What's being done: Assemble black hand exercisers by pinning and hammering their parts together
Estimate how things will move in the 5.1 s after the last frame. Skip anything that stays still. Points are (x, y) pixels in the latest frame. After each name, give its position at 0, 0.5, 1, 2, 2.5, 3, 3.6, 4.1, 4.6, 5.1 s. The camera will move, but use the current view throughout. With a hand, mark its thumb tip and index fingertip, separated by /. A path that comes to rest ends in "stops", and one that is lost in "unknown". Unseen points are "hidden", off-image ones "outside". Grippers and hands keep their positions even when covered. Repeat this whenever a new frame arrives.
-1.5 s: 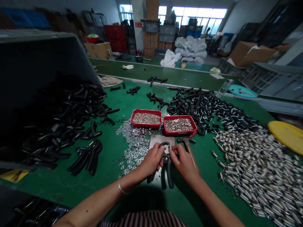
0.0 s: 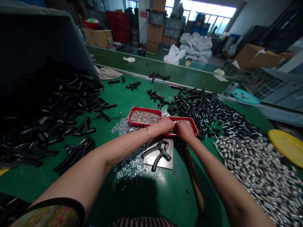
wooden-handled claw hammer: (193, 173) (193, 173) (193, 173) (193, 173) (191, 164) (182, 167) (186, 168) stops
red-handled screwdriver: (192, 140) (192, 140) (192, 140) (192, 140) (192, 140) (192, 140) (193, 139) (185, 143) (201, 138) (211, 151)
black plastic exerciser handle: (151, 150) hidden hidden hidden hidden hidden (158, 159) (156, 157) stops
left hand: (171, 127)/(170, 129) (165, 139)/(165, 140) (162, 147)/(160, 148) (161, 160)/(164, 152) (162, 159)/(164, 151) (161, 158)/(159, 139) (162, 157)/(158, 147) (161, 157)/(160, 147) (137, 114)/(138, 115) (142, 118)/(142, 118)
right hand: (175, 127)/(175, 127) (176, 126)/(175, 126) (182, 135)/(179, 134) (175, 148)/(178, 146) (189, 165)/(190, 164) (182, 168)/(184, 171) (188, 139)/(191, 143) (182, 142)/(182, 142) (193, 139)/(194, 139) (151, 119)/(152, 119)

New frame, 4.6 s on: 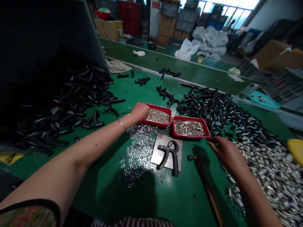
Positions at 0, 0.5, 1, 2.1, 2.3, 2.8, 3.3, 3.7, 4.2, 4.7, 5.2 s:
red-handled screwdriver: (213, 141) (223, 156) stops
left hand: (147, 111)/(147, 112) (152, 115)/(151, 115) (171, 148)/(168, 148) (149, 112)/(150, 114) (148, 112)/(149, 113) (150, 112)/(151, 112) (150, 114)/(151, 114) (151, 115)/(151, 116) (154, 122)/(154, 123) (168, 137)/(170, 138) (172, 139)/(172, 140)
right hand: (206, 142)/(206, 142) (161, 117)/(161, 118) (168, 116)/(168, 116) (186, 163)/(185, 161) (185, 156)/(185, 156) (174, 149)/(174, 151) (172, 151)/(170, 151) (172, 150)/(170, 151) (172, 152)/(169, 153) (182, 151)/(181, 153) (188, 163)/(186, 166)

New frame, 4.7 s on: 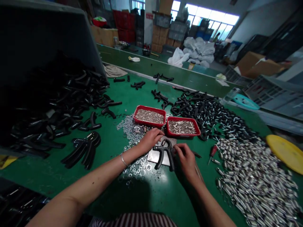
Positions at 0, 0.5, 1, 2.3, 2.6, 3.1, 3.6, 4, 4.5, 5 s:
red-handled screwdriver: (213, 153) (213, 153) (213, 153) (215, 150) (197, 137) (183, 142) (178, 144) (174, 139) (204, 150) (203, 151)
left hand: (163, 136)/(165, 136) (167, 138)/(166, 139) (166, 140)/(164, 141) (164, 157)/(165, 157) (164, 157)/(166, 156) (164, 153)/(164, 154) (163, 155)/(164, 154) (163, 155)/(165, 154) (164, 156)/(165, 157) (169, 149)/(167, 150)
right hand: (176, 147)/(175, 149) (181, 158)/(180, 161) (181, 159)/(179, 161) (213, 152)/(217, 155) (202, 142)/(200, 141) (178, 142)/(179, 142) (173, 145)/(174, 145) (173, 138)/(172, 140) (205, 157)/(207, 156) (195, 172)/(197, 172)

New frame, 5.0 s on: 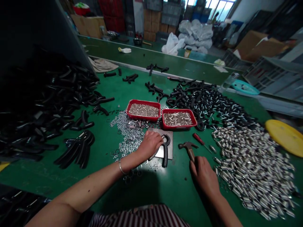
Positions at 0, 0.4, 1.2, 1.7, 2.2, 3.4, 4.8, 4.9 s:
wooden-handled claw hammer: (195, 166) (195, 165) (201, 177) (201, 177) (201, 177) (197, 161) (194, 168) (194, 169)
red-handled screwdriver: (200, 141) (200, 141) (200, 134) (178, 134) (168, 145) (205, 147) stops
left hand: (165, 142)/(162, 142) (164, 142)/(162, 143) (161, 150)/(160, 150) (160, 150)/(159, 150) (160, 150)/(160, 148) (160, 152)/(160, 152) (165, 142)/(163, 143) (164, 143)/(162, 145)
right hand: (192, 162)/(194, 162) (193, 162)/(195, 162) (199, 138)/(201, 139) (173, 135)/(175, 134) (166, 142)/(167, 140) (190, 160)/(189, 158) (189, 159)/(186, 160) (189, 159)/(186, 160)

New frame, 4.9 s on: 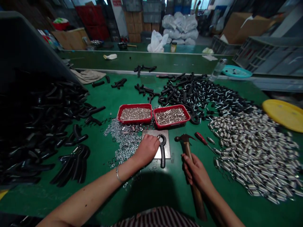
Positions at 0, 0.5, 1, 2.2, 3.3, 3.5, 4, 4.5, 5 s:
wooden-handled claw hammer: (191, 165) (185, 159) (174, 154) (182, 166) (199, 184) stops
black hand exerciser with spring: (162, 147) (160, 148) (158, 150) (67, 161) (66, 156) stops
silver coil spring: hidden hidden hidden hidden (142, 133) (151, 144) (167, 162) (159, 167) (156, 164)
left hand: (159, 144)/(158, 146) (156, 150)/(152, 144) (151, 155)/(151, 156) (61, 170)/(59, 164) unknown
right hand: (185, 156)/(183, 157) (183, 160)/(182, 163) (173, 154)/(177, 160) (187, 173)/(183, 162) (142, 132)/(143, 130) (153, 138)/(156, 137) (169, 162)/(167, 160) (161, 166)/(161, 165) (159, 160)/(160, 161)

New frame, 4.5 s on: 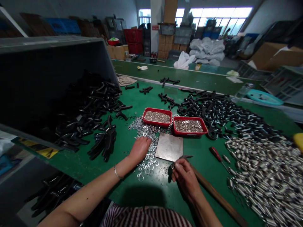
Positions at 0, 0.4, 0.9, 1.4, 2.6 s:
black plastic exerciser handle: hidden hidden hidden (121, 118) (145, 150)
silver coil spring: (175, 166) (173, 162) (170, 154) (182, 148) (154, 142)
left hand: (150, 145)/(151, 146) (174, 160)/(174, 159) (163, 158)/(166, 155) (128, 110)/(127, 110) (150, 138)/(152, 141)
right hand: (177, 165)/(176, 165) (177, 159)/(176, 161) (172, 155)/(172, 152) (180, 148)/(181, 146) (156, 139)/(156, 141)

